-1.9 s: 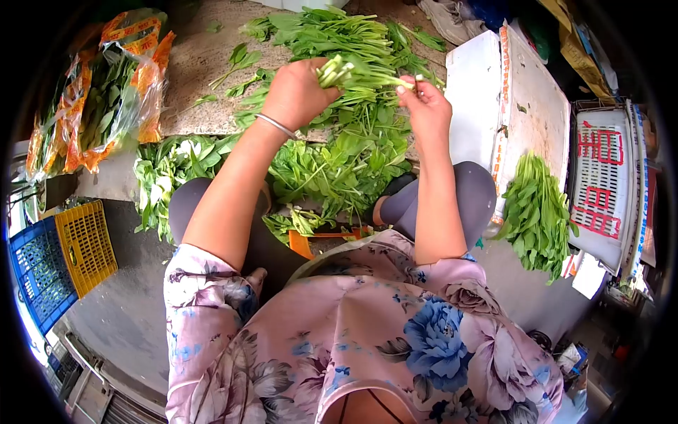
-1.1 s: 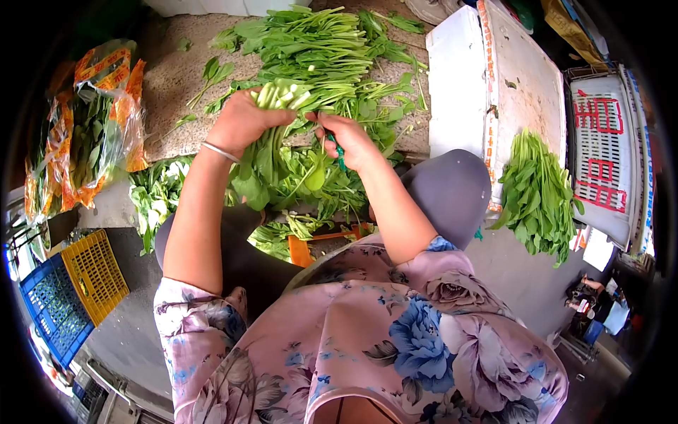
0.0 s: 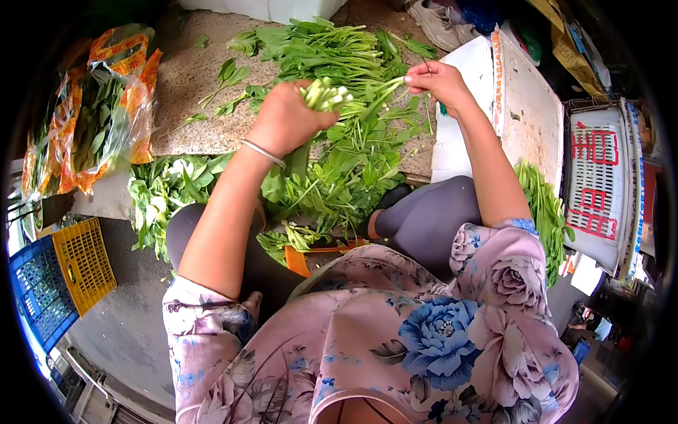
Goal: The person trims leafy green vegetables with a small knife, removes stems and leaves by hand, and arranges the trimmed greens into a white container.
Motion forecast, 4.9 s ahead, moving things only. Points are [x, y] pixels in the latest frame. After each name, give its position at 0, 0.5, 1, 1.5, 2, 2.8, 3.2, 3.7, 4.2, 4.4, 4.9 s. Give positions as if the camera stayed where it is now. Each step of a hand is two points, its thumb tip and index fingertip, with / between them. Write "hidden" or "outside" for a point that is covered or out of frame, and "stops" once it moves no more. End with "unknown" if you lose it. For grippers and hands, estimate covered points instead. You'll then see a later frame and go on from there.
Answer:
small knife with green handle: [436, 90] [379, 139] [370, 132] [366, 129] [422, 125] [412, 139] [414, 138] [361, 165] [373, 155] [369, 145] [350, 153]
large bunch of leafy greens: [300, 129] [306, 140] [265, 131] [249, 112] [266, 115] [272, 112] [272, 114] [271, 113] [269, 110] [275, 112] [286, 148]
left hand: [334, 116]/[320, 105] [339, 126]/[334, 109] [288, 103]/[278, 88] [270, 93]/[254, 83] [290, 102]/[272, 93] [292, 108]/[274, 102] [292, 108]/[271, 102] [289, 108]/[269, 102] [288, 105]/[267, 101] [296, 110]/[276, 105] [314, 134]/[308, 120]
right hand: [407, 79]/[410, 75] [365, 95]/[342, 98] [330, 131]/[341, 135] [361, 104]/[362, 107] [408, 96]/[408, 96] [398, 109]/[400, 107] [402, 109]/[404, 109] [338, 145]/[342, 147] [378, 130]/[378, 137] [367, 113]/[368, 117] [355, 112]/[334, 117]

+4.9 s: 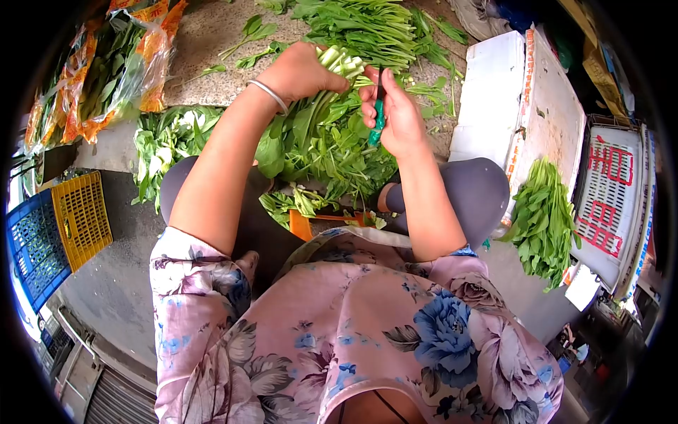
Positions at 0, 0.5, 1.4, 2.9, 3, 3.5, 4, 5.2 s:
small knife with green handle: [379, 112] [359, 132] [409, 99] [323, 149] [323, 141] [323, 125] [332, 145] [401, 133]
large bunch of leafy greens: [312, 98] [277, 111] [283, 86] [274, 112] [275, 107] [265, 114] [261, 103] [329, 115]
left hand: [346, 86]/[339, 73] [319, 97]/[315, 83] [313, 58]/[293, 58] [283, 120]/[275, 103] [285, 119]/[273, 101] [298, 96]/[277, 91] [290, 78]/[266, 75] [367, 105]/[361, 90]
right hand: [391, 71]/[367, 74] [342, 127]/[348, 135] [401, 68]/[397, 64] [312, 122]/[302, 130] [310, 130]/[310, 125] [330, 85]/[318, 95] [333, 113]/[329, 123] [411, 96]/[391, 96]

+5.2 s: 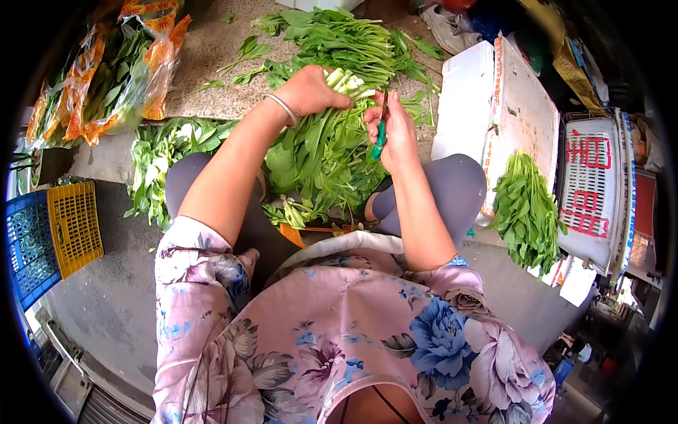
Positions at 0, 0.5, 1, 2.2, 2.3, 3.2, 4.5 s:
small knife with green handle: [381, 128] [392, 167] hidden hidden hidden [601, 190] [376, 115]
large bunch of leafy greens: [318, 122] [322, 137] [312, 99] [586, 248] [564, 241] [536, 208] [536, 208]
left hand: [352, 105]/[346, 95] [354, 106]/[362, 95] [293, 55]/[301, 56] [400, 89]/[402, 89] [395, 86]/[395, 88] [346, 32]/[347, 36] [328, 59]/[330, 55]
right hand: [388, 95]/[372, 98] [384, 122]/[376, 125] [393, 88]/[398, 77] [583, 236]/[587, 231] [564, 227]/[567, 227] [593, 158]/[600, 150] [371, 89]/[368, 82]

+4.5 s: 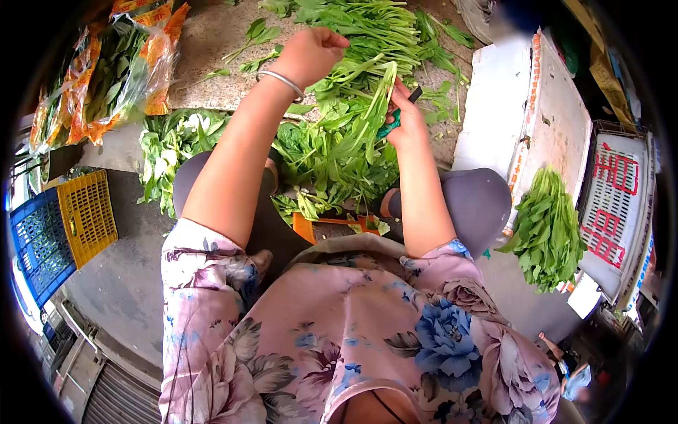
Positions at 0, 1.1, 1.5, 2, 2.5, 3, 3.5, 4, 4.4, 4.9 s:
small knife with green handle: [396, 116] [414, 89] [396, 97] [381, 114] [383, 125] [385, 136] [355, 156] [349, 172] [366, 95] [391, 93]
small bunch of leafy green stalks: [377, 106] [373, 75] [349, 63] [311, 86] [316, 97] [320, 107] [309, 103] [290, 90] [285, 62] [335, 72]
left hand: [341, 53]/[343, 47] [393, 59]/[390, 62] [367, 65]/[356, 52] [347, 69]/[350, 72] unknown
right hand: [392, 87]/[390, 76] [392, 58]/[393, 52] [391, 56]/[376, 49] [365, 76]/[349, 77] unknown

